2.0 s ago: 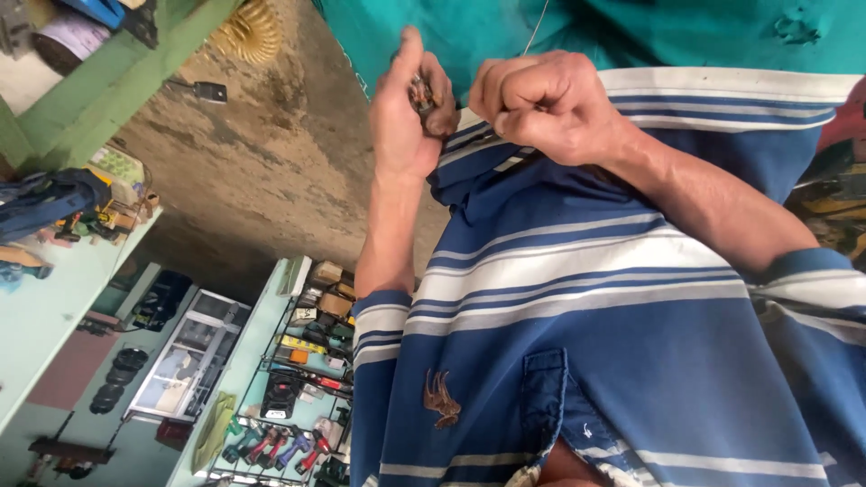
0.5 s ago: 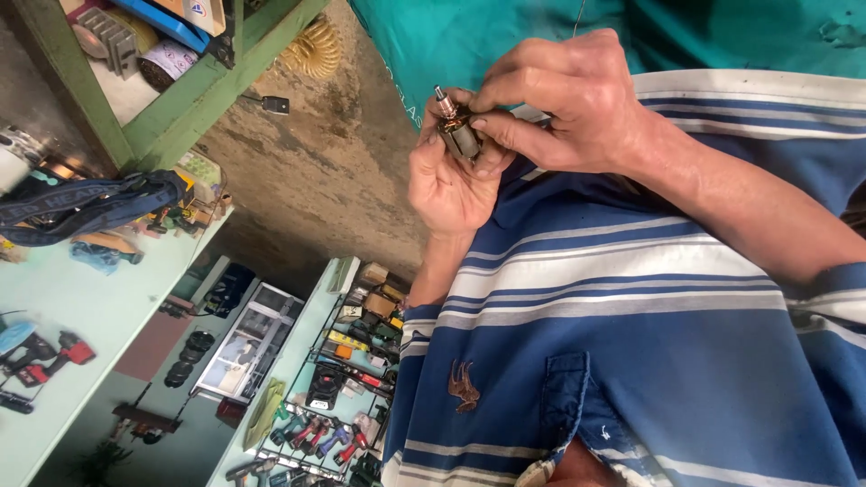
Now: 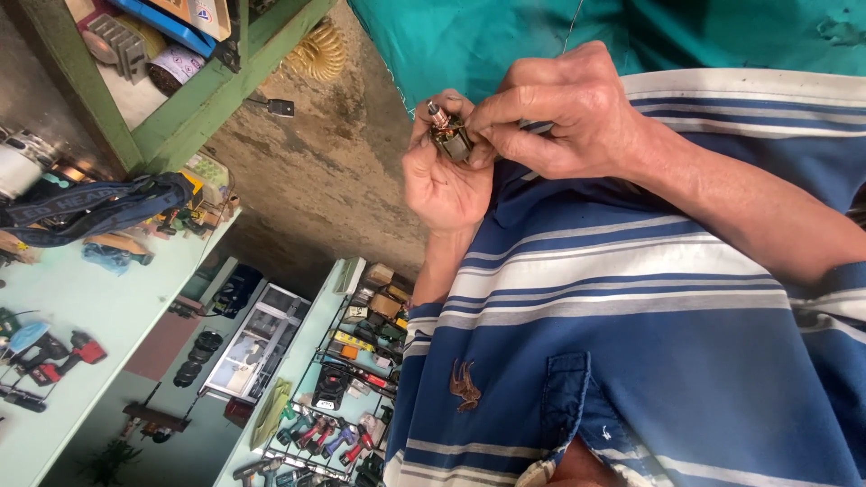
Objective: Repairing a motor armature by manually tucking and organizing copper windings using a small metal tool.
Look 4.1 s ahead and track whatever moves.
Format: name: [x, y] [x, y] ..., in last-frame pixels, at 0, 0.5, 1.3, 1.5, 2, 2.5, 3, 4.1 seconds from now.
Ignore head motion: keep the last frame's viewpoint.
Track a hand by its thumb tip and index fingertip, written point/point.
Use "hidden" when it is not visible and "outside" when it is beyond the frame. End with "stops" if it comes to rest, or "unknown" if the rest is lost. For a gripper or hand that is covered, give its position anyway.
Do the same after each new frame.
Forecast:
small motor armature with copper windings: [451, 137] [457, 123] [464, 131] [466, 132] [470, 135] [465, 124] [457, 104] [457, 73]
left hand: [428, 139]/[438, 107] [436, 133]/[444, 90] [453, 152]/[451, 113] [457, 154]/[455, 117] [465, 156]/[458, 126] [455, 147]/[441, 111] [443, 119]/[433, 83] [450, 84]/[433, 68]
right hand: [486, 109]/[473, 119] [500, 93]/[473, 100] [494, 106]/[472, 109] [493, 106]/[475, 109] [491, 102]/[483, 106] [490, 98]/[481, 99] [496, 99]/[481, 92] [506, 92]/[499, 94]

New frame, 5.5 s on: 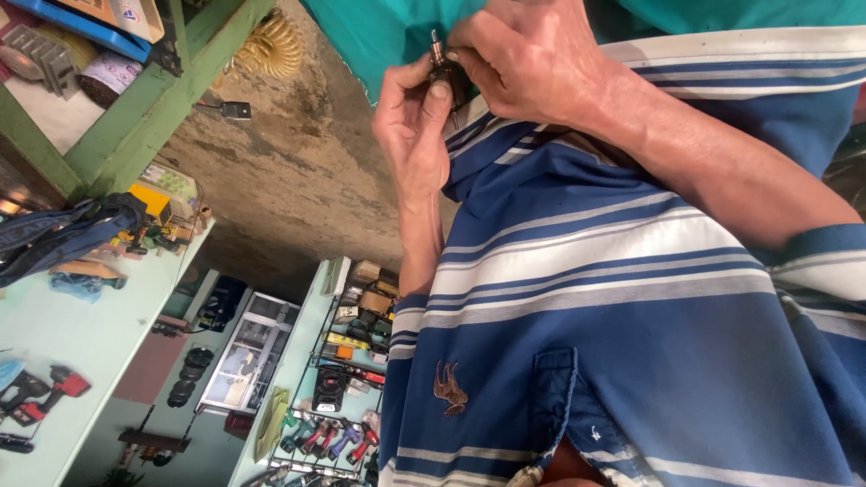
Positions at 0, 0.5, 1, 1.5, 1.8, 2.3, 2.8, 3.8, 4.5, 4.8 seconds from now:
small motor armature with copper windings: [448, 78] [450, 80] [442, 76] [443, 89] [446, 93] [449, 98] [452, 100] [422, 94] [414, 72] [428, 72]
left hand: [439, 89]/[434, 62] [447, 98]/[436, 64] [457, 96]/[434, 65] [449, 112]/[429, 82] [452, 115]/[428, 84] [453, 115]/[431, 89] [456, 117]/[437, 95] [413, 107]/[396, 69] [403, 84]/[397, 57] [414, 85]/[419, 40]
right hand: [460, 34]/[471, 44] [464, 41]/[481, 53] [445, 54]/[480, 56] [454, 59]/[470, 61] [454, 65]/[466, 66] [461, 65]/[467, 69] [463, 71]/[473, 70] [449, 79]/[432, 68] [432, 109]/[448, 81] [441, 91]/[470, 89]

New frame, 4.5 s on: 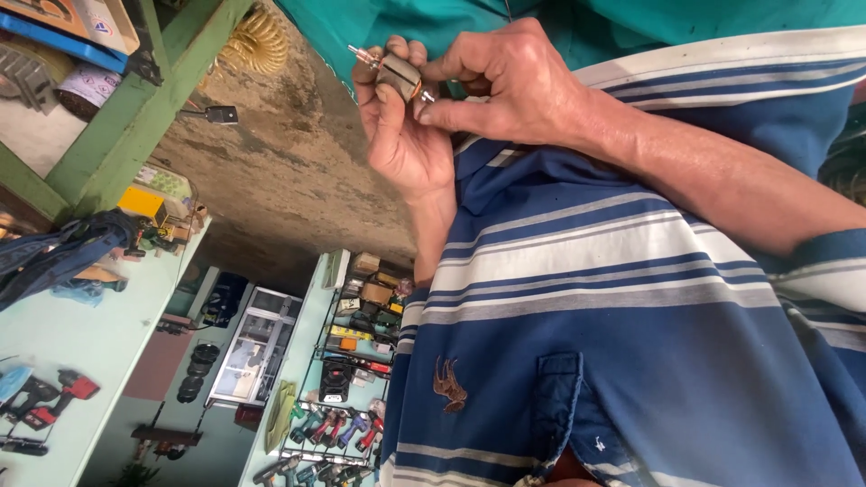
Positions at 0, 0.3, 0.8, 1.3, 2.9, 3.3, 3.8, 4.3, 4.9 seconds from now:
small motor armature with copper windings: [398, 77] [412, 77] [409, 67] [414, 59] [440, 69] [450, 87] [446, 83] [443, 75] [440, 71]
left hand: [387, 90]/[379, 62] [398, 92]/[401, 44] [386, 39]/[403, 61] [379, 20]/[396, 59] [418, 57]/[447, 17] [425, 58]/[440, 79] [424, 49]/[437, 80] [420, 48]/[432, 61] [419, 42]/[431, 70]
right hand: [419, 114]/[434, 84] [427, 94]/[457, 91] [454, 89]/[440, 86] [454, 86]/[436, 88] [450, 47]/[448, 47] [453, 46]/[478, 76] unknown

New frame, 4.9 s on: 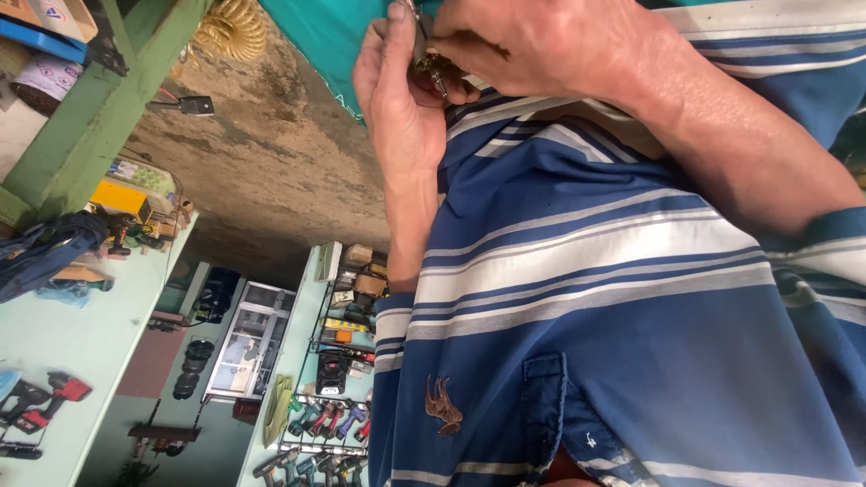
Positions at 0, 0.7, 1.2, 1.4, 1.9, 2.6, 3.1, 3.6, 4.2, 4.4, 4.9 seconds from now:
small motor armature with copper windings: [422, 46] [428, 54] [442, 61] [438, 57] [433, 62] [429, 56] [429, 55] [437, 69] [434, 75] stops
left hand: [397, 13]/[413, 46] [405, 22]/[421, 50] [422, 45]/[435, 45] [445, 67]/[436, 36] [453, 84]/[435, 45] [442, 70]/[425, 27] [433, 73]/[415, 24] [430, 87]/[418, 41] [426, 95]/[423, 49] stops
right hand: [436, 33]/[465, 60] [442, 40]/[451, 53] [447, 28]/[446, 27] [458, 27]/[454, 29] [454, 26]/[473, 33] [445, 28]/[473, 38] [456, 32]/[474, 34] [450, 44]/[466, 48] [452, 45]/[468, 51] [453, 47]/[464, 50] [452, 48]/[459, 48]

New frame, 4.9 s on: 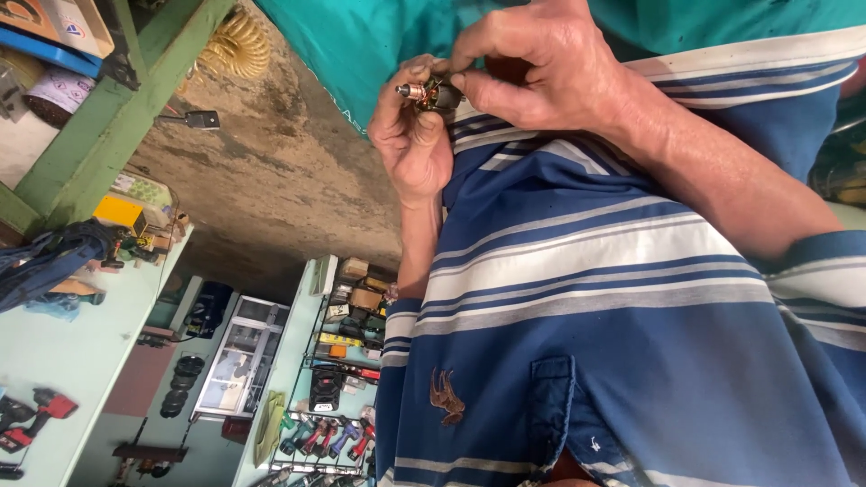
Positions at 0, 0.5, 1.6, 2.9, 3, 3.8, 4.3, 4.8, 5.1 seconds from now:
small motor armature with copper windings: [436, 93] [432, 94] [426, 96] [422, 112] [423, 113] [423, 112] [406, 101] [409, 89] [412, 78]
small thin metal tool: hidden hidden hidden hidden hidden [453, 81] [484, 107] [475, 99] [478, 90]
left hand: [429, 115]/[420, 70] [426, 112]/[417, 73] [421, 120]/[411, 102] [419, 125]/[431, 96] [418, 128]/[430, 98] [409, 128]/[416, 108] [372, 99]/[388, 79] [379, 74]/[418, 57] [376, 36]/[416, 58]
right hand: [454, 67]/[461, 68] [456, 66]/[447, 78] [447, 77]/[447, 88] [441, 103]/[443, 104] [439, 104]/[442, 104] [454, 83]/[452, 69] [441, 106]/[435, 80] [423, 100]/[451, 97] [421, 91]/[443, 88]

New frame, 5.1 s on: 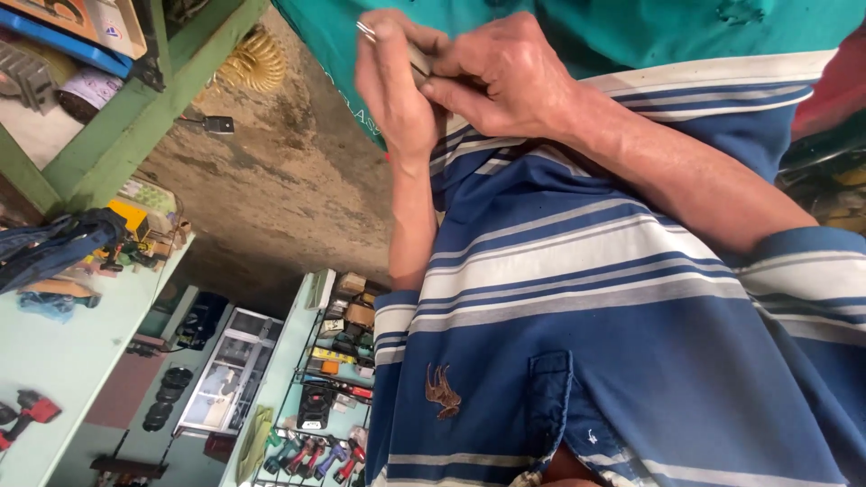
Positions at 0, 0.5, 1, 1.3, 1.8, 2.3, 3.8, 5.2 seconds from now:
small motor armature with copper windings: [411, 64] [403, 25] [407, 34] [402, 51] [412, 52] [433, 63] [447, 83] [434, 64]
left hand: [380, 20]/[416, 47] outside/[411, 32] outside/[410, 33] [383, 47]/[403, 10] [412, 44]/[411, 31] [417, 37]/[406, 32] [437, 76]/[432, 68] [445, 84]/[435, 38]
right hand: [421, 81]/[441, 81] [457, 55]/[426, 51] [466, 68]/[440, 63] [466, 65]/[452, 69] [456, 52]/[452, 72] [445, 26]/[438, 30] [447, 55]/[454, 51] [453, 42]/[502, 63]

